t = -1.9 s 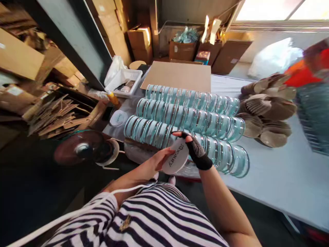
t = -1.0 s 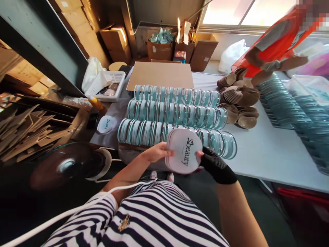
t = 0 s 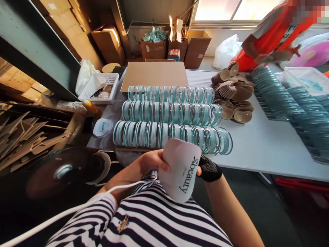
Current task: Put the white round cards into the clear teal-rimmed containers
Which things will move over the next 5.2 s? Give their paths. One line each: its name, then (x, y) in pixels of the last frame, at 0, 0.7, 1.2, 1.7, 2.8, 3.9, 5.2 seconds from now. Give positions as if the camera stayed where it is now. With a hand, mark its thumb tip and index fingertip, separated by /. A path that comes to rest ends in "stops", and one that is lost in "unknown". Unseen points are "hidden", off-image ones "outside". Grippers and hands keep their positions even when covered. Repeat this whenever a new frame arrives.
stack of white round cards: (180, 169) (180, 135) (214, 120) (227, 120) (226, 122) (230, 125) (212, 119)
white round card: hidden hidden (258, 160) (227, 150) hidden hidden hidden
left hand: (168, 167)/(183, 157) (177, 139)/(176, 134) (213, 125)/(207, 118) (224, 123)/(222, 120) (224, 124)/(222, 119) (228, 130)/(223, 123) (209, 123)/(208, 117)
right hand: (196, 169)/(183, 161) (195, 145)/(202, 134) (265, 168)/(260, 173) (233, 153)/(235, 155) (226, 152)/(219, 152) (252, 141)/(255, 134) (217, 149)/(216, 150)

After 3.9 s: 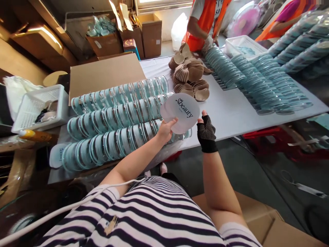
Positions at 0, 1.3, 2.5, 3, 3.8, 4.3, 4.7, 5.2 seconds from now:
stack of white round cards: (180, 112) (166, 109) (152, 110) (154, 111) (155, 113) (136, 115) (140, 116) (141, 117)
white round card: hidden hidden (180, 146) (167, 135) hidden hidden hidden hidden
white round card: hidden hidden hidden hidden hidden (170, 141) (157, 138) hidden
left hand: (178, 117)/(175, 111) (164, 114)/(163, 108) (151, 113)/(149, 109) (152, 115)/(151, 110) (155, 117)/(152, 111) (136, 119)/(134, 112) (139, 120)/(138, 114) (139, 120)/(139, 116)
right hand: (201, 120)/(204, 112) (179, 136)/(180, 136) (185, 150)/(189, 150) (171, 140)/(173, 140) (171, 124)/(174, 119) (174, 148)/(179, 147) (159, 147)/(163, 144) (156, 141)/(157, 142)

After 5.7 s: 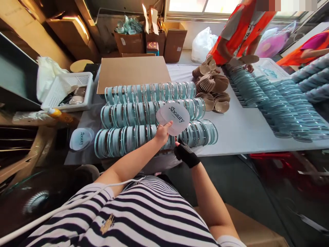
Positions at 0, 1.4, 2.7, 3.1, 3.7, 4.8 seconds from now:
stack of white round cards: (173, 118) (155, 114) (158, 114) (158, 115) (152, 125) (147, 118)
left hand: (173, 121)/(170, 115) (156, 118)/(155, 113) (157, 117)/(155, 112) (158, 117)/(157, 113) (157, 130)/(155, 127) (149, 122)/(147, 116)
right hand: (175, 141)/(171, 144) (170, 144)/(173, 143) (168, 141)/(165, 149) (167, 141)/(164, 147) (170, 138)/(171, 134) (156, 148)/(157, 146)

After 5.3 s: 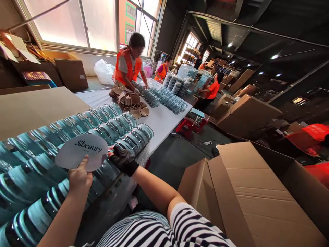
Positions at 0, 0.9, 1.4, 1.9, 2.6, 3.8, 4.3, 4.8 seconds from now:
stack of white round cards: (82, 153) (60, 163) (61, 163) (62, 165) (63, 175) (31, 183) (32, 181) (14, 194)
white round card: hidden (117, 185) (99, 178) hidden hidden hidden hidden hidden
left hand: (89, 157)/(80, 153) (59, 167)/(55, 164) (60, 167)/(57, 166) (60, 166)/(58, 164) (73, 174)/(73, 171) (29, 185)/(27, 182) (34, 183)/(35, 182) (24, 188)/(23, 187)

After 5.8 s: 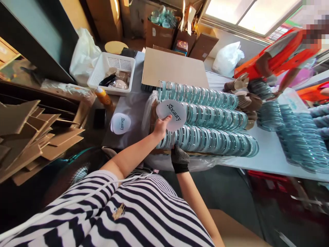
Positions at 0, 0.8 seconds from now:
right hand: (174, 148)/(174, 148) (183, 132)/(188, 126)

